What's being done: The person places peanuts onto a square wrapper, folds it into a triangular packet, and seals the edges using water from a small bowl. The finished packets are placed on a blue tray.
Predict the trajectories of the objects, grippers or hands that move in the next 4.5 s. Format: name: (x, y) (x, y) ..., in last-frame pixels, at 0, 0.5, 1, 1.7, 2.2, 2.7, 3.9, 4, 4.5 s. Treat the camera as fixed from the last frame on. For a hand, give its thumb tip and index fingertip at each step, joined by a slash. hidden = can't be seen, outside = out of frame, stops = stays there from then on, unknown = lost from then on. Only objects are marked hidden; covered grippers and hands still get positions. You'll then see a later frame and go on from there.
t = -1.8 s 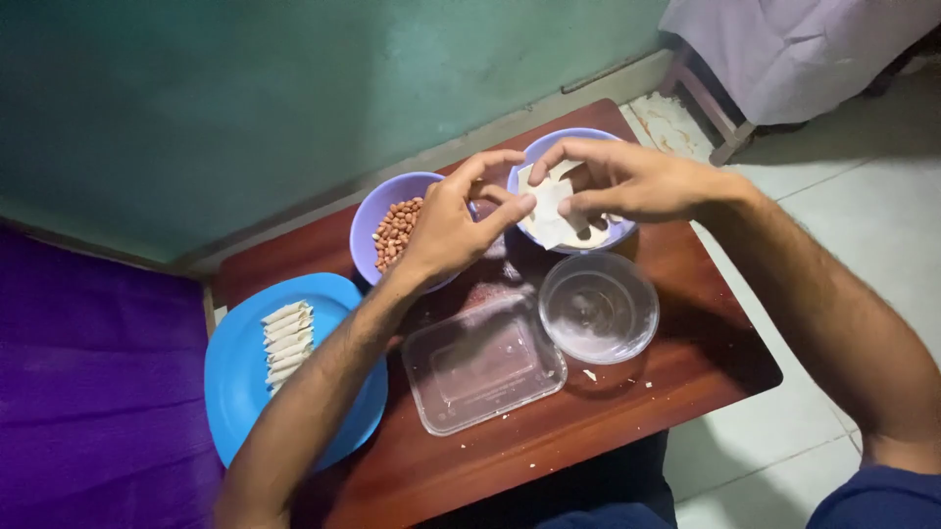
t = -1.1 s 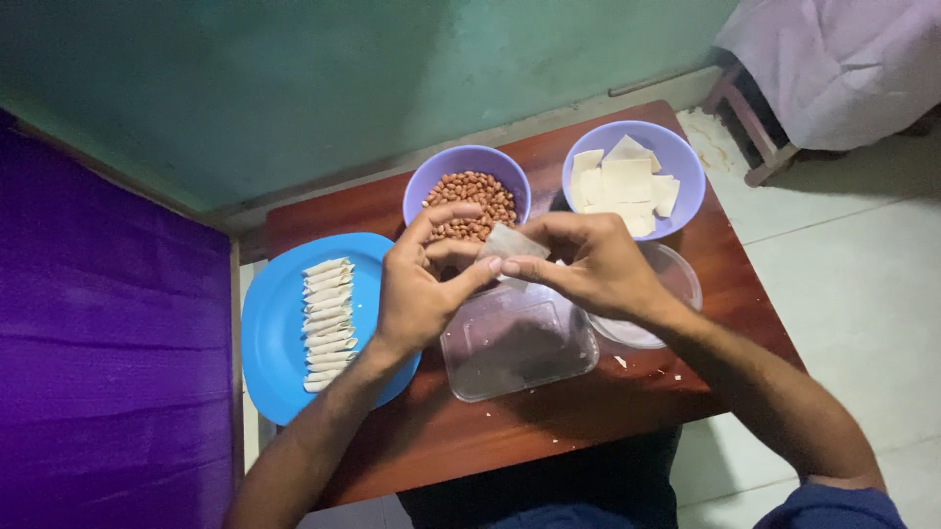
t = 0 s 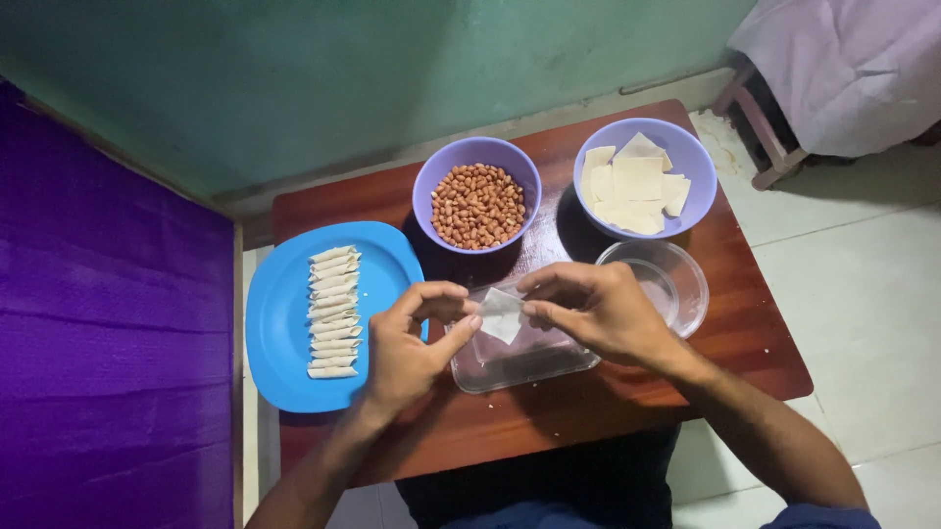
small white square wrapper: (501, 314) (507, 339) (504, 328) stops
left hand: (480, 321)/(465, 292) (487, 356)/(499, 339) (485, 356)/(498, 348) (484, 357)/(482, 369) (482, 345)/(495, 346) (484, 340)/(494, 344) (471, 236)/(473, 205) (469, 235)/(475, 205) (466, 212)/(472, 207)
right hand: (526, 312)/(516, 289) (537, 343)/(526, 336) (538, 350)/(519, 333) (546, 311)/(518, 294) (486, 223)/(460, 211) (484, 175)/(496, 189) (498, 202)/(491, 197) (500, 198)/(490, 197) (504, 229)/(506, 215)

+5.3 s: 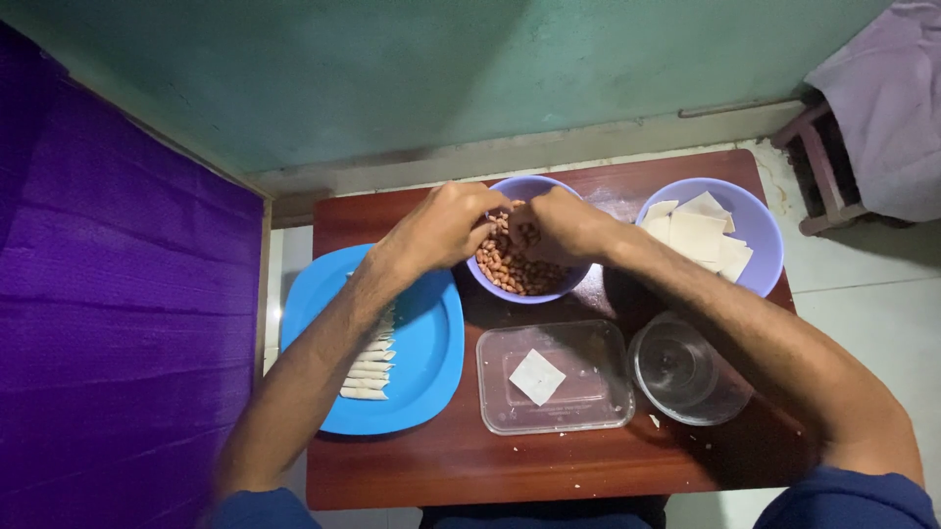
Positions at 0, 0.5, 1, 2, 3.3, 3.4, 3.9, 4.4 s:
left hand: (494, 226)/(506, 210) (498, 243)/(498, 222) (519, 281)/(511, 225) (510, 244)/(510, 217) (488, 238)/(493, 225) (490, 242)/(493, 229) (489, 245)/(488, 233) (490, 253)/(490, 240)
right hand: (528, 253)/(515, 232) (524, 225)/(517, 221) (528, 282)/(518, 221) (539, 248)/(526, 218) (533, 255)/(518, 260) (544, 245)/(522, 247) (543, 263)/(542, 257) (541, 260)/(542, 254)

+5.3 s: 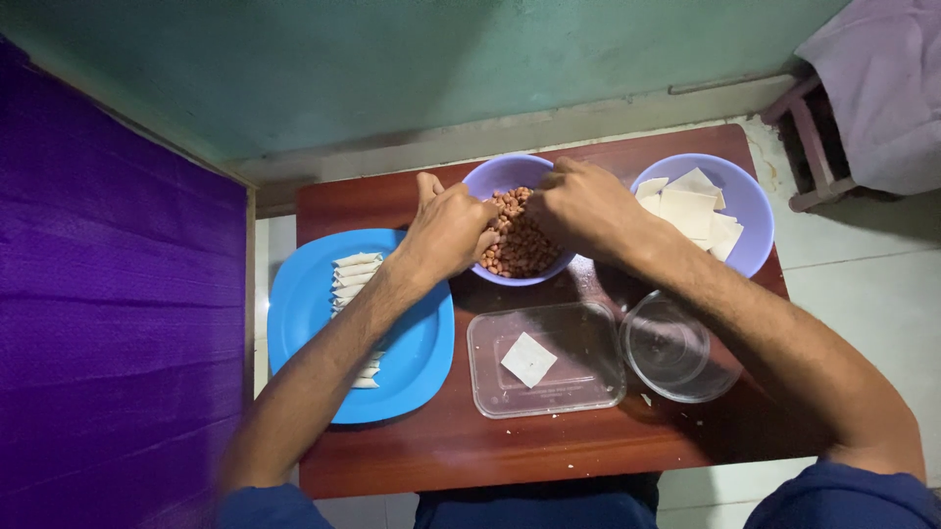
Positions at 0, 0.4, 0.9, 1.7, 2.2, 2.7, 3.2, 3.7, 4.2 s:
left hand: (490, 238)/(488, 224) (492, 233)/(486, 221) (498, 235)/(505, 217) (501, 217)/(510, 198) (495, 223)/(492, 215) (502, 271)/(498, 262) (538, 409)/(530, 387) stops
right hand: (539, 220)/(540, 214) (530, 234)/(539, 232) (545, 198)/(543, 193) (554, 241)/(543, 238) (545, 209)/(538, 195) (527, 232)/(519, 224) (581, 320)/(560, 313) (563, 385)/(553, 383) (551, 386)/(542, 379)

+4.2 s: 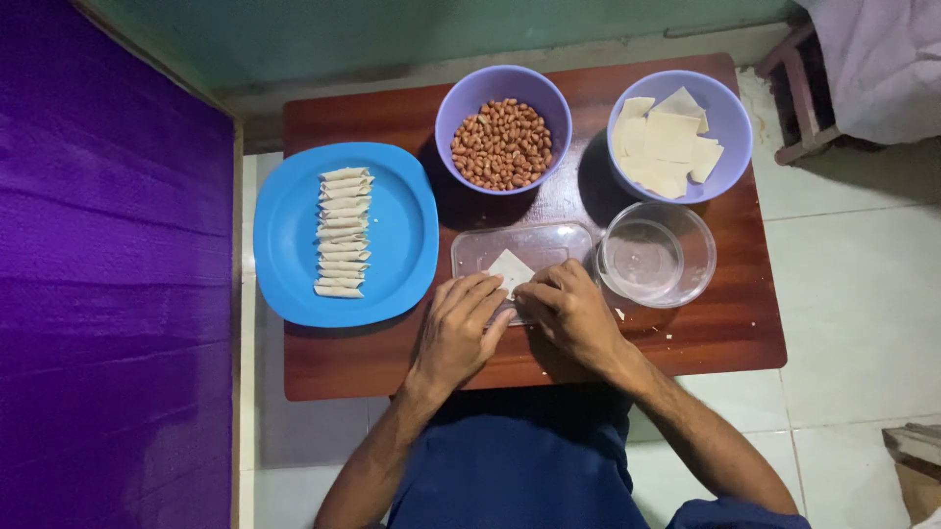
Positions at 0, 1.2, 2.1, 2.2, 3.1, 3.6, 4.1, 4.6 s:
left hand: (514, 312)/(506, 293) (506, 298)/(504, 296) (505, 295)/(505, 295) (505, 295)/(506, 296) (505, 293)/(507, 292) (505, 289)/(505, 289) stops

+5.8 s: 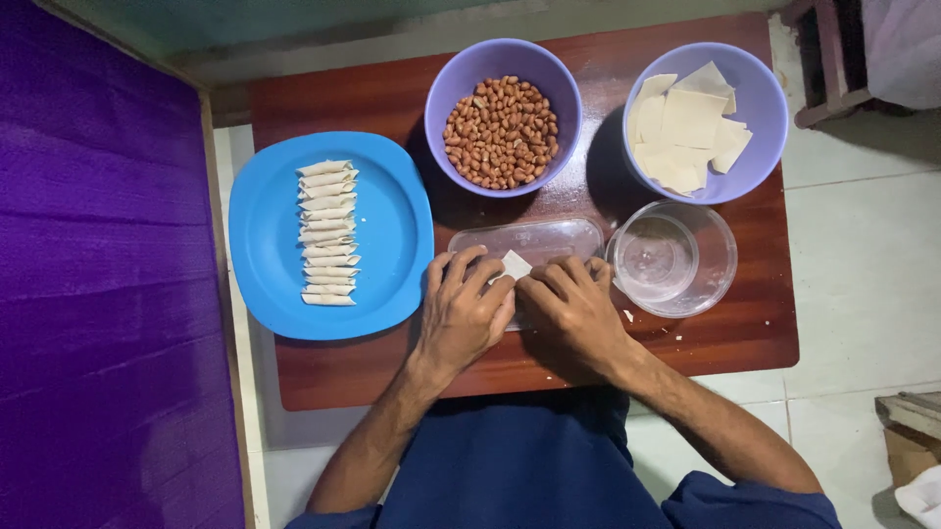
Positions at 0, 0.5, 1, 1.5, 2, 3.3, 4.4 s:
small white square wrapper: (513, 269) (513, 265) (512, 265) (509, 260) (506, 259) (502, 253) (494, 266)
left hand: (509, 286)/(509, 286) (507, 285)/(509, 281) (506, 280)/(507, 279) (504, 276)/(505, 275) (501, 274)/(502, 273) (499, 269)/(500, 262) (501, 276)/(497, 274)
right hand: (521, 299)/(513, 289) (524, 295)/(516, 284) (519, 291)/(511, 280) (519, 281)/(512, 272) (525, 278)/(513, 267) (522, 269)/(510, 261) (514, 271)/(512, 274)

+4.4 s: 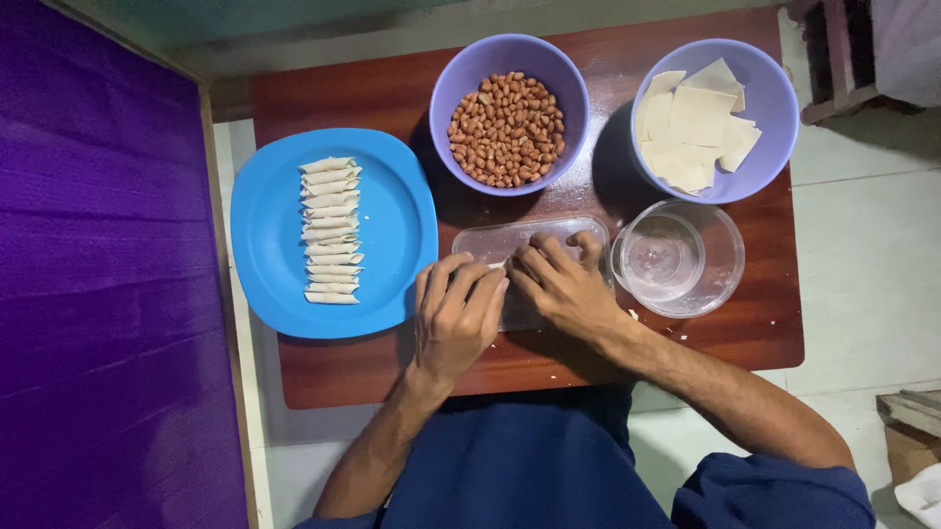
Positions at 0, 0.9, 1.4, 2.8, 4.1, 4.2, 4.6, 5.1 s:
small white square wrapper: (498, 266) (495, 281) (509, 283) (523, 298) (519, 300) (520, 299) (524, 308) (523, 308)
left hand: (505, 276)/(501, 274) (499, 288)/(510, 285) (506, 282)/(520, 284) (527, 310)/(536, 318) (525, 306)/(536, 316) (524, 308)/(534, 319) (524, 305)/(534, 313) (522, 307)/(534, 303)
right hand: (518, 271)/(516, 274) (518, 300)/(513, 290) (605, 298)/(659, 258) (541, 336)/(554, 329) (543, 368)/(554, 345) (541, 370)/(552, 344) (551, 368)/(557, 334) (529, 375)/(543, 301)

